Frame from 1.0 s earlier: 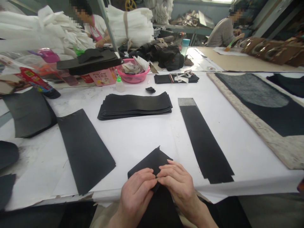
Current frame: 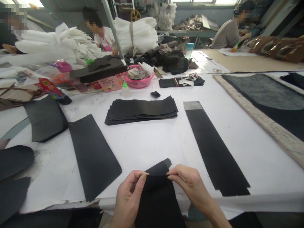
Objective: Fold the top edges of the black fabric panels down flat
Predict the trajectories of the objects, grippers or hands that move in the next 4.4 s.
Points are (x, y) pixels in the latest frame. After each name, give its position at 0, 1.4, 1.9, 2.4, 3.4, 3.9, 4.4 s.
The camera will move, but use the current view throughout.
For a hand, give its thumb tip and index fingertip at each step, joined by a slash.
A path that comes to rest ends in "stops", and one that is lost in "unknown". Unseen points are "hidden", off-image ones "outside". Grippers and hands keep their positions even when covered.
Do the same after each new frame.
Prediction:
left hand: (147, 177)/(147, 178) (147, 173)/(152, 174) (150, 176)/(153, 175) (145, 174)/(148, 173) (145, 174)/(149, 172) (144, 172)/(151, 171) (146, 173)/(153, 173)
right hand: (169, 175)/(168, 178) (176, 173)/(171, 179) (174, 172)/(170, 178) (172, 178)/(169, 180) (173, 175)/(169, 176) (172, 174)/(169, 176) (167, 177)/(165, 177)

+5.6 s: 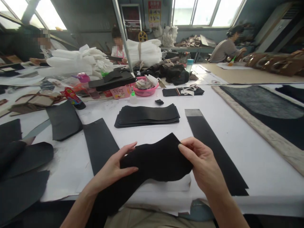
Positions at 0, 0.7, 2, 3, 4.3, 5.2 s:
long black fabric panel: (143, 166) (146, 163) (124, 161) (118, 161) stops
small black cloth scrap: (160, 102) (160, 102) (158, 101) (175, 186) (177, 187) (166, 169)
left hand: (136, 166)/(136, 143) (130, 154)/(131, 151) (149, 159)/(154, 156) (176, 195)/(178, 198) (172, 184)/(173, 192) (169, 176)/(167, 166)
right hand: (178, 146)/(178, 149) (200, 146)/(200, 150) (160, 103)/(159, 102) (177, 195)/(176, 201) (178, 192)/(177, 192) (173, 175)/(168, 174)

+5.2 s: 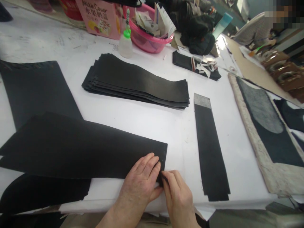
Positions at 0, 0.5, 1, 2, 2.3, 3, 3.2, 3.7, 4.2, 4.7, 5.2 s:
small black cloth scrap: (162, 179) (163, 182) (166, 169) (167, 170) (168, 162) (168, 148) (169, 160) (169, 156) (175, 160) (171, 156) (170, 152)
left hand: (161, 178)/(161, 165) (163, 180)/(161, 166) (162, 181)/(161, 166) (165, 181)/(162, 166) (165, 180)/(162, 166) (167, 181)/(163, 165) (166, 179)/(163, 164) (166, 178)/(163, 164) (167, 174)/(163, 163) (163, 164)/(164, 159) (164, 162)/(164, 157)
right hand: (167, 179)/(160, 176) (167, 179)/(160, 177) (167, 174)/(161, 174) (169, 163)/(164, 163) (170, 158)/(164, 159) (169, 149)/(165, 150) (169, 155)/(165, 155) (169, 152)/(165, 152) (172, 156)/(173, 153) (167, 153)/(166, 154) (166, 151)/(165, 152)

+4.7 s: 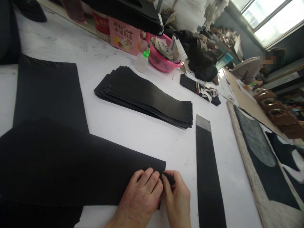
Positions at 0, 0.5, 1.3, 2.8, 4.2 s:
small black cloth scrap: (169, 179) (168, 175) (168, 176) (167, 195) (164, 202)
left hand: (159, 188)/(161, 182) (160, 186)/(161, 179) (161, 187)/(161, 180) (157, 192)/(159, 182) (153, 191)/(159, 184)
right hand: (165, 175)/(163, 175) (165, 173)/(163, 173) (167, 173)/(163, 173) (165, 191)/(162, 190) (164, 198)/(159, 196)

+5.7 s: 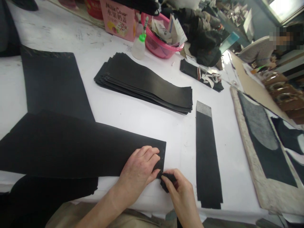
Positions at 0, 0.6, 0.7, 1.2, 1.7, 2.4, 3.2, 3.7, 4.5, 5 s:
small black cloth scrap: (167, 181) (166, 179) (166, 183) (165, 180) (169, 193) (165, 175) (165, 183) (166, 175) (168, 191) (176, 192)
left hand: (155, 167)/(160, 161) (155, 166)/(159, 161) (155, 166)/(159, 161) (156, 167)/(159, 160) (156, 167)/(160, 161) (155, 166)/(161, 160) (155, 167)/(161, 161) (156, 167)/(161, 161) (155, 167)/(161, 162) (158, 172)/(161, 170)
right hand: (164, 176)/(163, 177) (164, 173)/(162, 175) (164, 175)/(161, 176) (165, 173)/(162, 174) (164, 185)/(165, 187) (165, 169)/(162, 169) (164, 178)/(160, 179) (165, 172)/(162, 172) (165, 185)/(164, 185) (173, 184)/(171, 187)

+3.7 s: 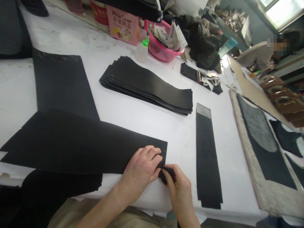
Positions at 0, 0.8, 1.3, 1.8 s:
small black cloth scrap: (167, 174) (169, 190) (177, 191) (175, 196)
left hand: (157, 167)/(162, 161) (157, 167)/(163, 161) (159, 171)/(162, 169) (170, 197)/(172, 193)
right hand: (166, 171)/(163, 171) (166, 183)/(165, 184) (174, 182)/(172, 186) (179, 186)/(172, 192)

